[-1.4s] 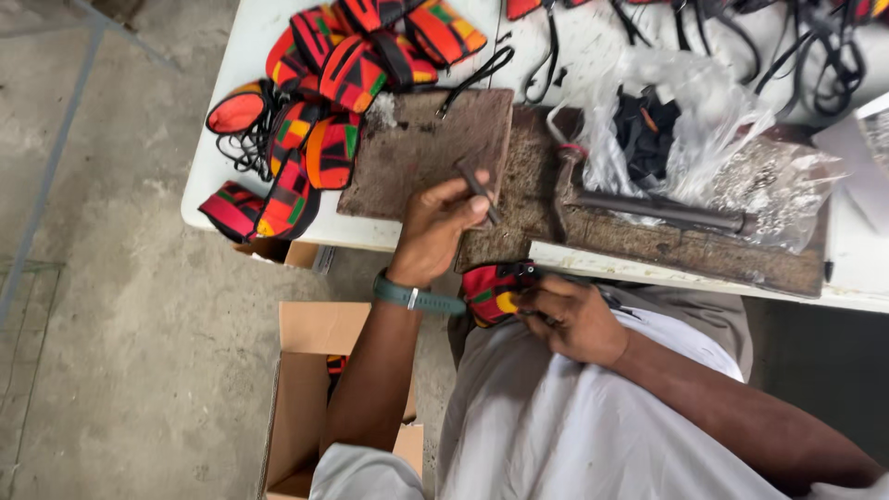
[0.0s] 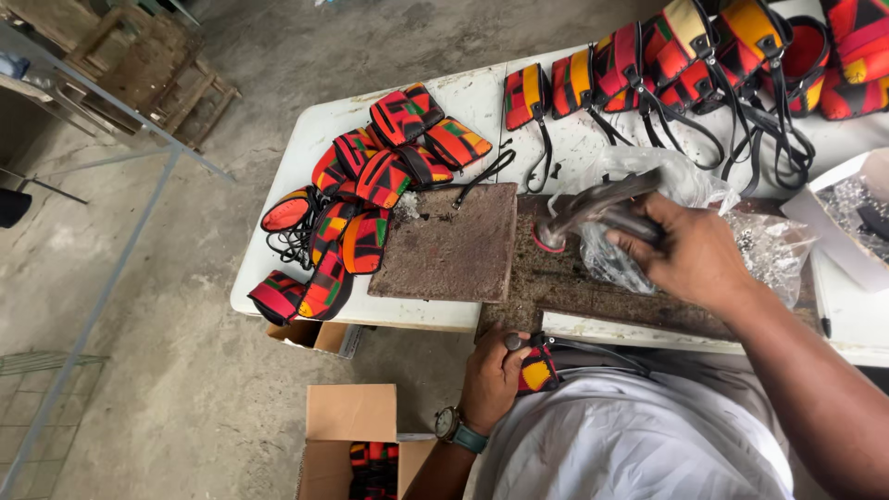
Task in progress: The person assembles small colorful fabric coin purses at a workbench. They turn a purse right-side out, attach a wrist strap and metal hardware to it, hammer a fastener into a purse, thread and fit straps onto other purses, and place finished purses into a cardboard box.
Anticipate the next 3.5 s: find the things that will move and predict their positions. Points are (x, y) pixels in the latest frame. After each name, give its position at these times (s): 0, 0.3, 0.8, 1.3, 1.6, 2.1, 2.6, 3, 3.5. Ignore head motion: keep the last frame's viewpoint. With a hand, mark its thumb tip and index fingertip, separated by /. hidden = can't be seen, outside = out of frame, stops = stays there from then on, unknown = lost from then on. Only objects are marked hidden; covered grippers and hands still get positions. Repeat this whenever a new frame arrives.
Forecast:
colorful patterned coin purse with black wrist strap: (535, 369) (542, 380) (543, 381) (540, 358) (538, 360) (612, 300) (584, 244) (581, 246) (589, 245)
metal claw hammer: (604, 212) (574, 293) (570, 322) (611, 264) (631, 264) (631, 264) hidden hidden hidden
thin metal rivet punch: (514, 343) (515, 339) (517, 333) (518, 328) (514, 325) (546, 234) hidden hidden hidden
left hand: (524, 346)/(523, 335) (529, 357)/(528, 342) (529, 359)/(530, 346) (527, 336)/(522, 326) (529, 336)/(520, 330) (538, 230)/(525, 215) (542, 236)/(553, 216) (545, 245)/(537, 214) (556, 252)/(552, 232)
right hand: (617, 246)/(636, 225) (624, 301)/(606, 280) (609, 312)/(596, 298) (611, 296)/(607, 271) (540, 400)/(537, 376) (661, 320)/(664, 297) (636, 304)/(650, 274) (689, 245)/(668, 233) (700, 226)/(683, 227)

